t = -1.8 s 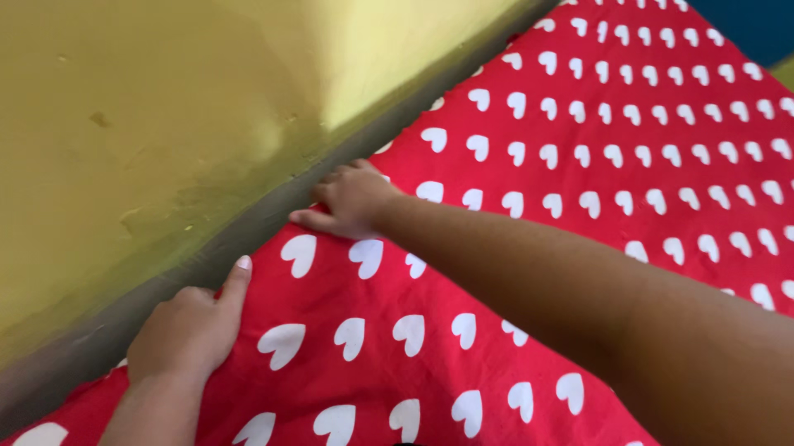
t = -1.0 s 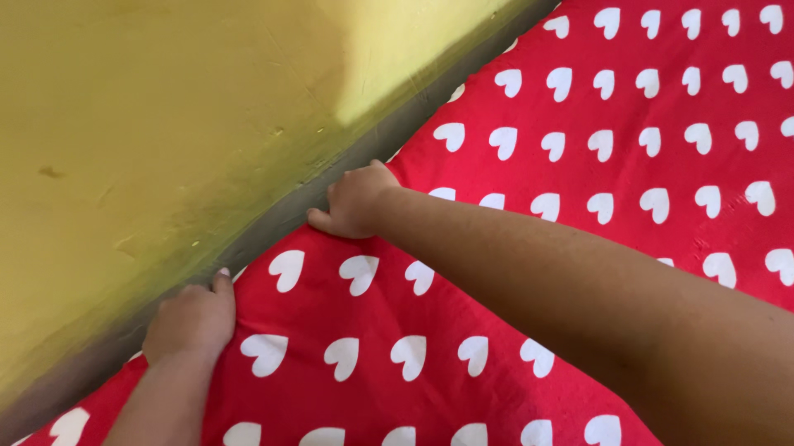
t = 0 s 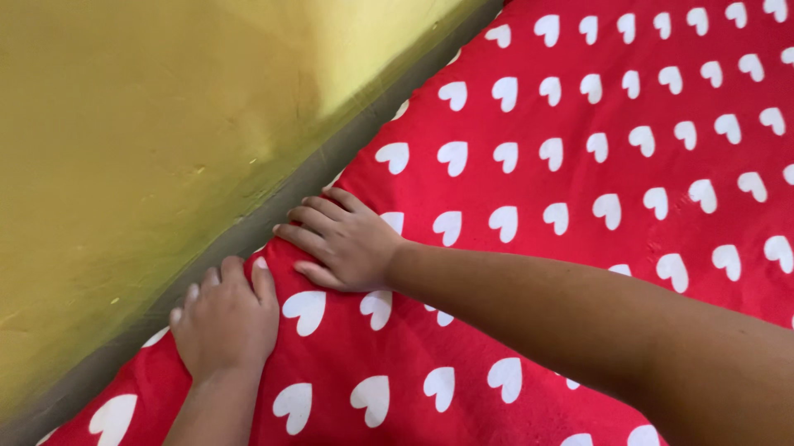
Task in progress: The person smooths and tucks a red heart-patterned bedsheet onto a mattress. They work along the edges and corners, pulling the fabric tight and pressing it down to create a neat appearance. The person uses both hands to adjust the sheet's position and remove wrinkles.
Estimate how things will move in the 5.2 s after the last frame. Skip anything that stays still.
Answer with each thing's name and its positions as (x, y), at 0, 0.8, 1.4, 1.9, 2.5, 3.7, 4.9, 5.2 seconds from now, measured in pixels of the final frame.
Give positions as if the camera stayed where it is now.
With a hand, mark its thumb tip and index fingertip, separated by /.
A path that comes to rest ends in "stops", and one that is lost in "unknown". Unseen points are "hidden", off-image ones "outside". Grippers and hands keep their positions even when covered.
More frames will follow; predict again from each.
red bedsheet with white hearts: (533, 229) (565, 216) (568, 206) (587, 218) (623, 185) (627, 172) (633, 154) (643, 181)
left hand: (258, 268)/(237, 277) (328, 229)/(295, 231) (320, 223)/(294, 245) (338, 251)/(323, 206) (438, 158)/(390, 131) (464, 115)/(431, 89) (472, 104)/(436, 77) (482, 130)/(446, 75)
right hand: (296, 267)/(280, 227) (321, 215)/(368, 193) (323, 194)/(341, 165) (364, 196)/(362, 133) (464, 115)/(517, 81) (469, 115)/(518, 84) (468, 117)/(516, 80) (472, 128)/(511, 83)

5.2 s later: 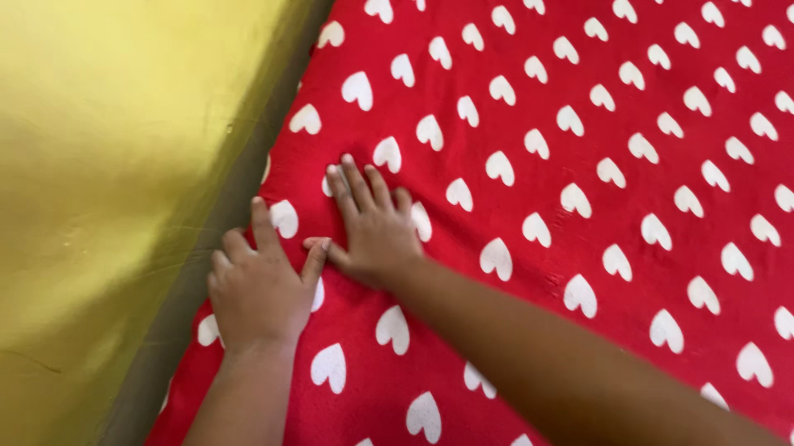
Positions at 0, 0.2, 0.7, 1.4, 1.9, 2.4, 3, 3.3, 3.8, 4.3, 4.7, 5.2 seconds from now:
red bedsheet with white hearts: (509, 235) (512, 232) (492, 172) (480, 138) (487, 156) (503, 141) (506, 132) (495, 112) (496, 79) (492, 80) (507, 64) (510, 49)
left hand: (323, 245)/(253, 201) (326, 244)/(253, 201) (348, 138)/(289, 107) (342, 120)/(301, 139) (339, 121)/(302, 145) (332, 119)/(297, 139) (323, 129)/(290, 149) (323, 132)/(290, 147) (331, 123)/(294, 97) (363, 27)/(313, 43) (356, 26)/(336, 71) (346, 31)/(313, 35)
right hand: (313, 242)/(337, 170) (370, 163)/(415, 120) (371, 158)/(409, 112) (369, 159)/(405, 108) (369, 157)/(409, 110) (373, 154)/(415, 110) (406, 65)/(449, 40) (407, 53)/(450, 32) (407, 55)/(447, 34) stops

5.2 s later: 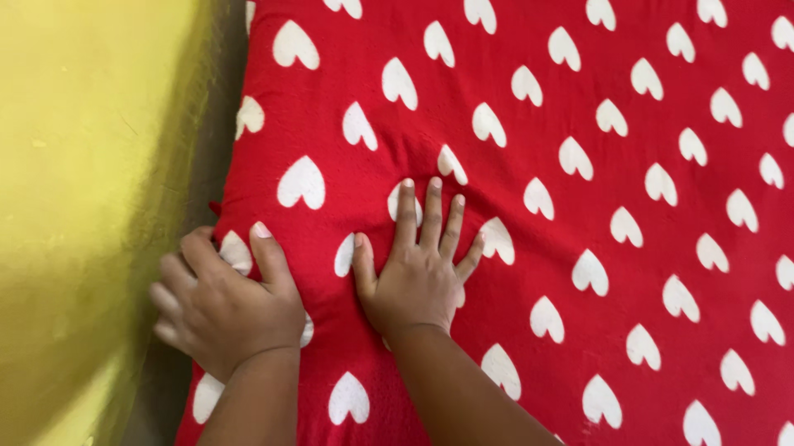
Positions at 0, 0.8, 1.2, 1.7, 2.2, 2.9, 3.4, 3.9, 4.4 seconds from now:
red bedsheet with white hearts: (509, 229) (492, 156) (477, 140) (478, 145) (486, 151) (480, 134) (493, 119) (497, 96) (507, 78)
left hand: (259, 232)/(207, 241) (258, 238)/(223, 251) (258, 240)/(222, 252) (259, 243)/(227, 260) (258, 248)/(227, 260) (260, 244)/(221, 250) (222, 152)/(177, 139) (302, 3)/(271, 64) (294, 7)/(258, 63)
right hand: (361, 238)/(414, 185) (271, 220)/(247, 152) (233, 215)/(273, 181) (215, 170)/(240, 153) (390, 56)/(445, 7) (385, 51)/outside (388, 50)/outside (391, 56)/(435, 1) (389, 53)/outside

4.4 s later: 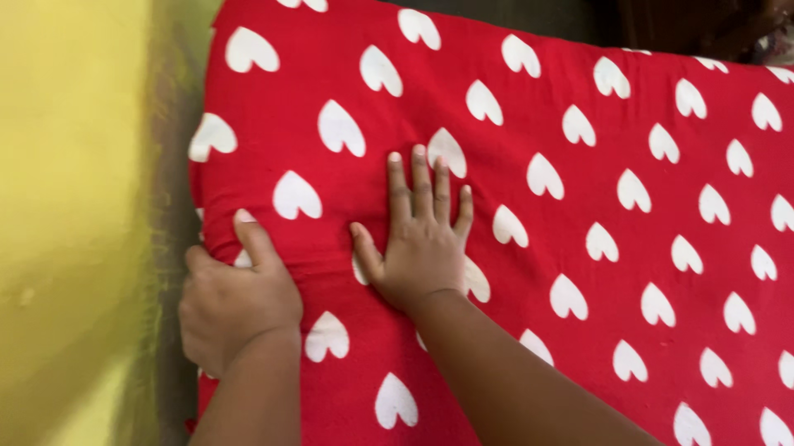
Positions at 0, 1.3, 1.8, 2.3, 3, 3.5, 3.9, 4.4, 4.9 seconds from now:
red bedsheet with white hearts: (490, 248) (454, 165) (450, 166) (447, 166) (448, 157) (447, 170) (437, 178) (450, 190) (432, 173)
left hand: (243, 216)/(213, 265) (244, 237)/(222, 271) (246, 235)/(218, 267) (244, 247)/(206, 273) (241, 244)/(198, 265) (238, 237)/(205, 268) (240, 230)/(196, 260) (241, 235)/(206, 269) (245, 236)/(197, 254)
right hand: (357, 226)/(400, 157) (189, 207)/(237, 188) (182, 178)/(220, 180) (199, 128)/(228, 110) (202, 61)/(221, 8) outside/(307, 36) outside outside/(394, 39) (366, 4)/outside

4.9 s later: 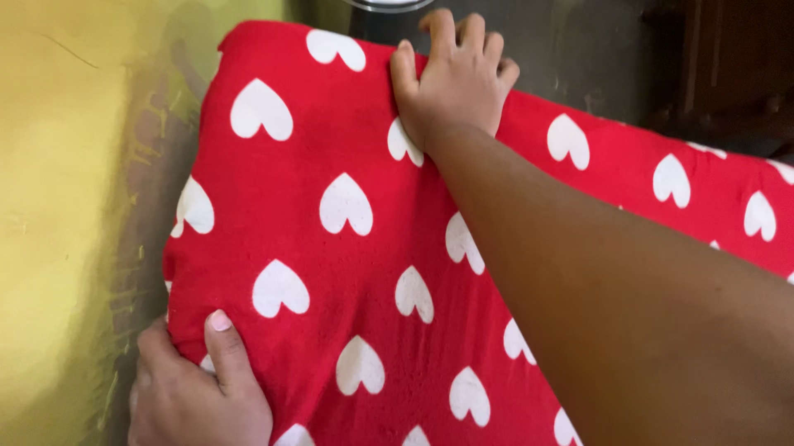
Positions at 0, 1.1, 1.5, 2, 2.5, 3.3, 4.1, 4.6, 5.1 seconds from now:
red bedsheet with white hearts: (447, 266) (535, 216) (562, 217) (567, 199) (593, 205) (615, 200) (620, 200) (626, 240) (642, 239)
left hand: (223, 315)/(168, 322) (389, 45)/(367, 56) (383, 46)/(354, 60) (381, 48)/(361, 55) (370, 54)/(350, 68) (360, 55)/(350, 69) (371, 51)/(352, 63) (390, 51)/(373, 44) (502, 83)/(467, 92)
right hand: (406, 52)/(429, 27) (408, 45)/(421, 67) (412, 47)/(422, 78) (424, 49)/(435, 44) (457, 84)/(493, 103) (507, 90)/(538, 65) (526, 93)/(543, 97) (517, 95)/(530, 100) (524, 91)/(536, 97)

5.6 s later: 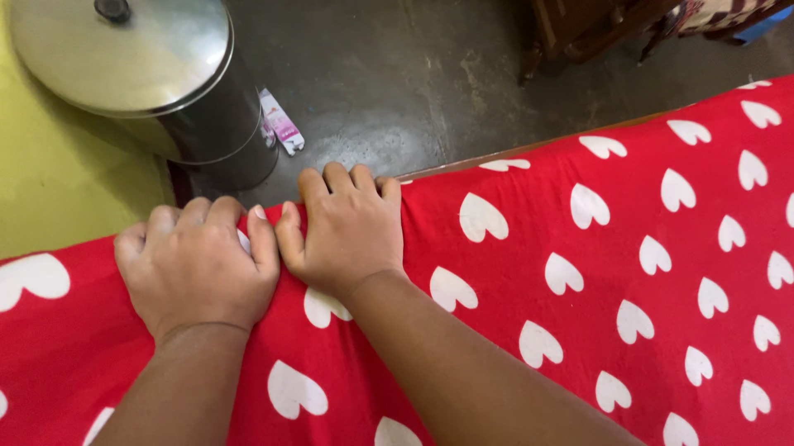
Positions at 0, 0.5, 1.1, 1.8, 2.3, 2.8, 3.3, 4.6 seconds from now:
red bedsheet with white hearts: (490, 297) (497, 278) (513, 283) (542, 291) (563, 274) (582, 256) (608, 248) (652, 271)
left hand: (253, 214)/(231, 227) (253, 214)/(234, 230) (252, 219)/(232, 233) (363, 214)/(334, 209) (360, 213)/(335, 208) (356, 213)/(330, 205) (346, 221)/(321, 216) (333, 232)/(320, 226)
right hand: (288, 212)/(313, 202) (340, 234)/(352, 181) (377, 197)/(398, 187) (380, 189)/(404, 179) (384, 189)/(405, 185) (428, 221)/(464, 158) (454, 186)/(486, 175) (513, 152)/(518, 161)

